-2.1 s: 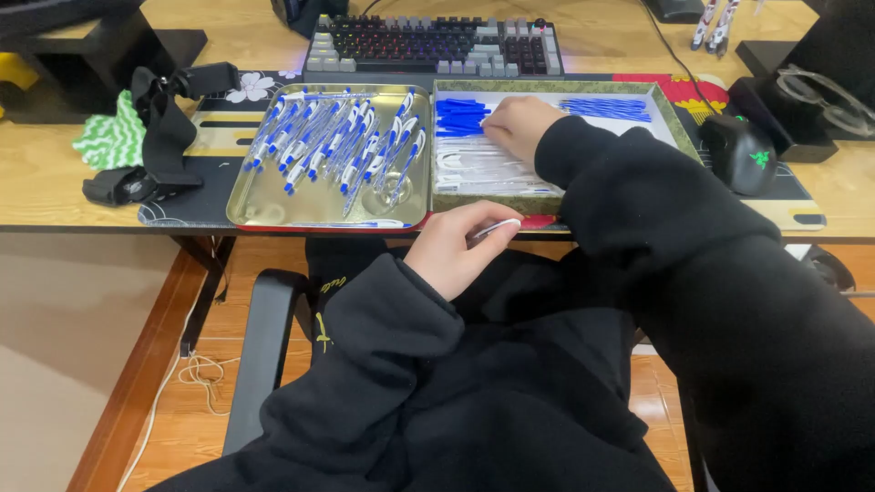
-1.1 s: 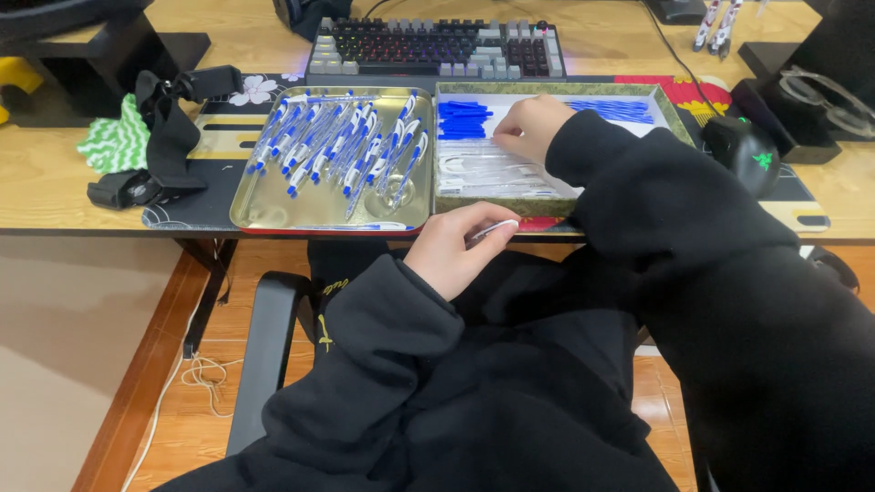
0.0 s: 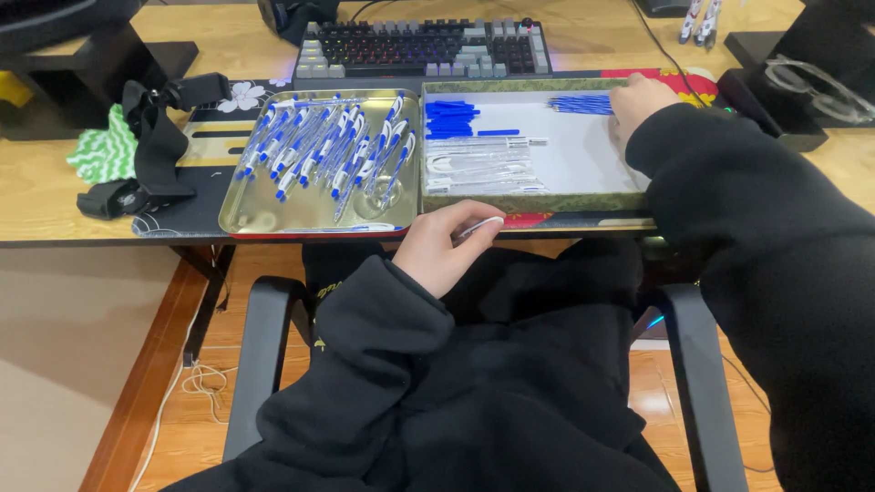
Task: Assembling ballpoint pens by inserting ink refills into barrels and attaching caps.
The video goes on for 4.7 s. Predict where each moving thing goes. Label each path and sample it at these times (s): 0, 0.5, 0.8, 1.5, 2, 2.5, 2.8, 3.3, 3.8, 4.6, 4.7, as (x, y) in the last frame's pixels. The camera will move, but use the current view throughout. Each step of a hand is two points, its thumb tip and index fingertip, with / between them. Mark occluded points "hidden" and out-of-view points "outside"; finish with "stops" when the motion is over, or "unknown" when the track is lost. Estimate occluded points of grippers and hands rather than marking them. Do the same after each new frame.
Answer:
clear pen barrel with white clip: (473, 230) (472, 228) (470, 229) (448, 212) (443, 208) (438, 206) (434, 206) (457, 213) (443, 207) (449, 215) (452, 216)
thin blue ink refill: hidden hidden hidden (512, 104) (492, 164) (495, 163) (499, 170) (481, 198) hidden hidden hidden
left hand: (496, 222)/(505, 217) (494, 221)/(502, 218) (494, 221)/(502, 218) (471, 200)/(483, 195) (471, 194)/(475, 192) (467, 189)/(471, 186) (464, 188)/(468, 182) (488, 204)/(484, 195) (469, 194)/(469, 188) (476, 202)/(478, 195) (480, 204)/(482, 197)
right hand: (606, 124)/(619, 112) (606, 126)/(617, 122) (611, 114)/(624, 125) (554, 93)/(550, 103) (530, 141)/(526, 155) (533, 143)/(528, 154) (534, 154)/(534, 160) (492, 177)/(483, 173) (489, 132)/(487, 118) (496, 128)/(480, 123) (500, 130)/(484, 123)

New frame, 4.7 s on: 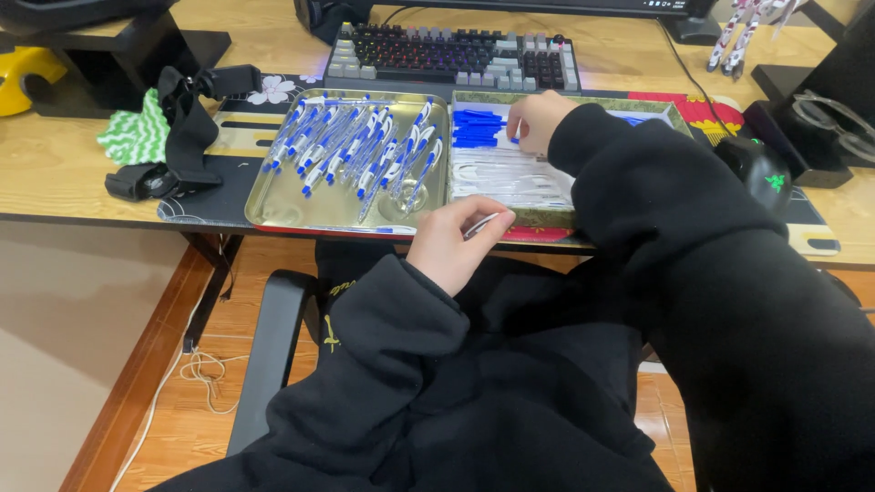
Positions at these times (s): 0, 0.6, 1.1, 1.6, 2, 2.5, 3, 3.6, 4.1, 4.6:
clear pen barrel with white clip: (477, 225) (493, 234) (509, 247) (509, 247) (510, 246) (510, 249) (502, 240) stops
blue pen plunger cap: (518, 131) (578, 117) (596, 207) (566, 238) (570, 238) (569, 240) (558, 226) (553, 226) (553, 229) (543, 238)
left hand: (508, 215)/(509, 209) (524, 228)/(525, 228) (546, 242)/(544, 233) (545, 247)/(543, 233) (545, 245)/(549, 231) (539, 252)/(545, 234) (535, 237)/(539, 223) (534, 234)/(535, 224) (537, 237)/(539, 226) (540, 243)/(538, 229)
right hand: (524, 143)/(509, 134) (585, 111)/(583, 105) (592, 211)/(599, 191) (553, 223)/(543, 232) (566, 222)/(542, 216) (554, 228)/(543, 210) (564, 217)/(550, 209) (569, 220)/(565, 206) (568, 221)/(569, 213) (551, 230)/(552, 223)

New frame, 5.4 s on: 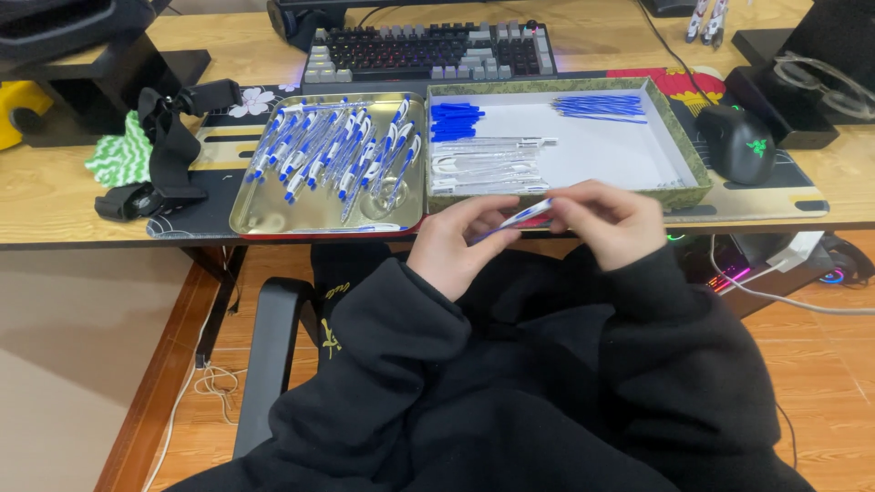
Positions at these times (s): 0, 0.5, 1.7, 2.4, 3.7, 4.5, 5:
clear pen barrel with white clip: (509, 221) (511, 219) (514, 219) (515, 219) (475, 174) (345, 162) (327, 165)
blue pen plunger cap: hidden hidden hidden (561, 208) (508, 144) hidden hidden
left hand: (517, 233)/(516, 200) (512, 225)/(517, 206) (510, 226)/(517, 212) (506, 227)/(514, 216) (462, 195)/(471, 183) (362, 179)/(357, 171) (370, 178)/(375, 168)
right hand: (556, 202)/(550, 195) (566, 204)/(534, 202) (571, 191)/(526, 206) (571, 184)/(517, 205) (592, 177)/(542, 182) (572, 195)/(537, 196) (574, 153)/(549, 148)

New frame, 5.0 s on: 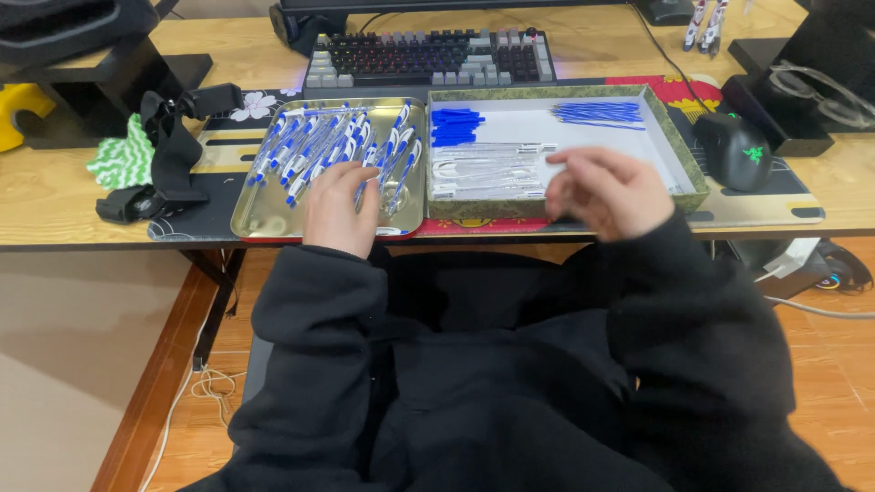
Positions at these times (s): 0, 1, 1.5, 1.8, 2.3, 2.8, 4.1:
clear pen barrel with white clip: hidden hidden (478, 155) (481, 156) (452, 130) (408, 171) (466, 188)
left hand: (372, 183)/(377, 173) (435, 199)/(444, 190) (435, 201)/(442, 192) (434, 199)/(443, 192) (467, 189)/(456, 146) (388, 161)/(417, 164) (475, 201)/(486, 195)
right hand: (575, 160)/(550, 155) (473, 156)/(477, 147) (488, 149)/(487, 144) (482, 151)/(484, 148) (460, 119)/(450, 119) (480, 113)/(468, 127) (628, 191)/(639, 185)

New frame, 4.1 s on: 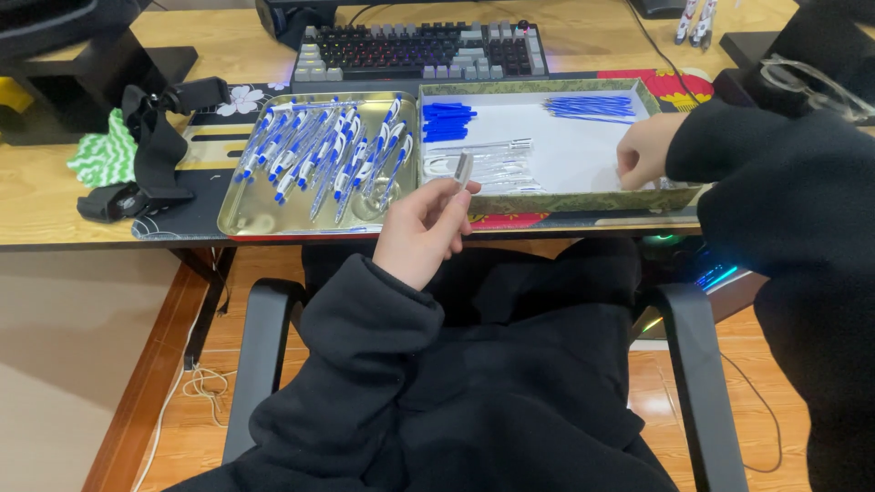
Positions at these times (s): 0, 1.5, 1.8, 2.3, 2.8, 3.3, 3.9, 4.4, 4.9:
clear pen barrel with white clip: (454, 184) (479, 219) (448, 185) (420, 175) (425, 178) (427, 177) (427, 179) (428, 179) (413, 167)
left hand: (462, 197)/(474, 192) (491, 225)/(491, 207) (454, 191)/(451, 177) (427, 183)/(431, 170) (431, 189)/(429, 173) (432, 188)/(430, 174) (434, 191)/(430, 177) (432, 189)/(430, 176) (417, 176)/(419, 166)
right hand: (617, 187)/(628, 181) (513, 209)/(500, 199) (468, 120)/(454, 135) (414, 113)/(418, 98) (444, 128)/(450, 114) (440, 124)/(447, 119) (447, 130)/(450, 120) (451, 123)/(453, 119) (465, 139)/(471, 142)

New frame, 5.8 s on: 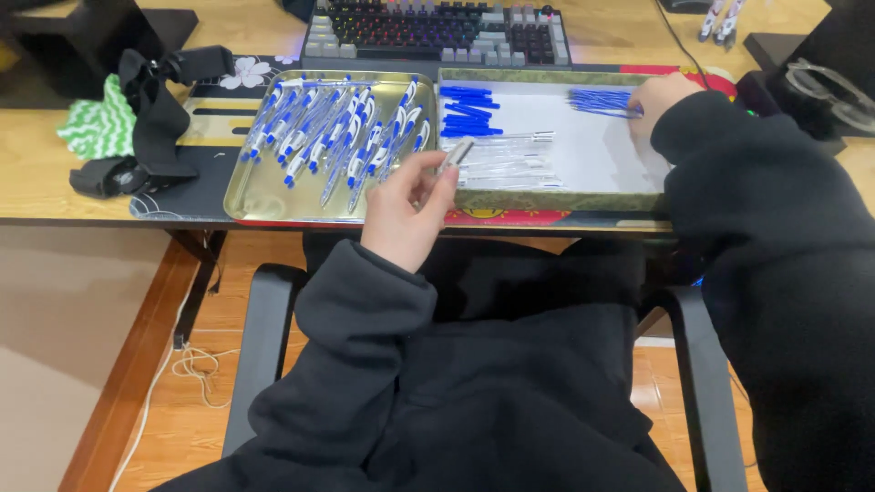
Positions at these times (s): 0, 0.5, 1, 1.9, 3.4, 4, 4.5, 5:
clear pen barrel with white clip: (448, 165) (492, 189) (497, 201) (508, 231) (480, 205) (453, 192) (455, 192) (496, 212)
thin blue ink refill: hidden hidden (633, 53) (588, 189) (496, 191) hidden hidden hidden
blue pen plunger cap: hidden hidden hidden hidden hidden hidden (458, 104) (598, 182)
left hand: (453, 173)/(452, 162) (501, 197)/(498, 185) (501, 211)/(513, 181) (543, 228)/(543, 213) (506, 195)/(510, 174) (474, 182)/(485, 167) (475, 184)/(483, 167) (522, 203)/(532, 187)
right hand: (632, 121)/(633, 110) (628, 114)/(645, 117) (664, 80)/(634, 71) (605, 173)/(623, 150) (553, 122)/(534, 124) (455, 119)/(459, 115) (461, 101)/(462, 104) (568, 179)/(573, 170)

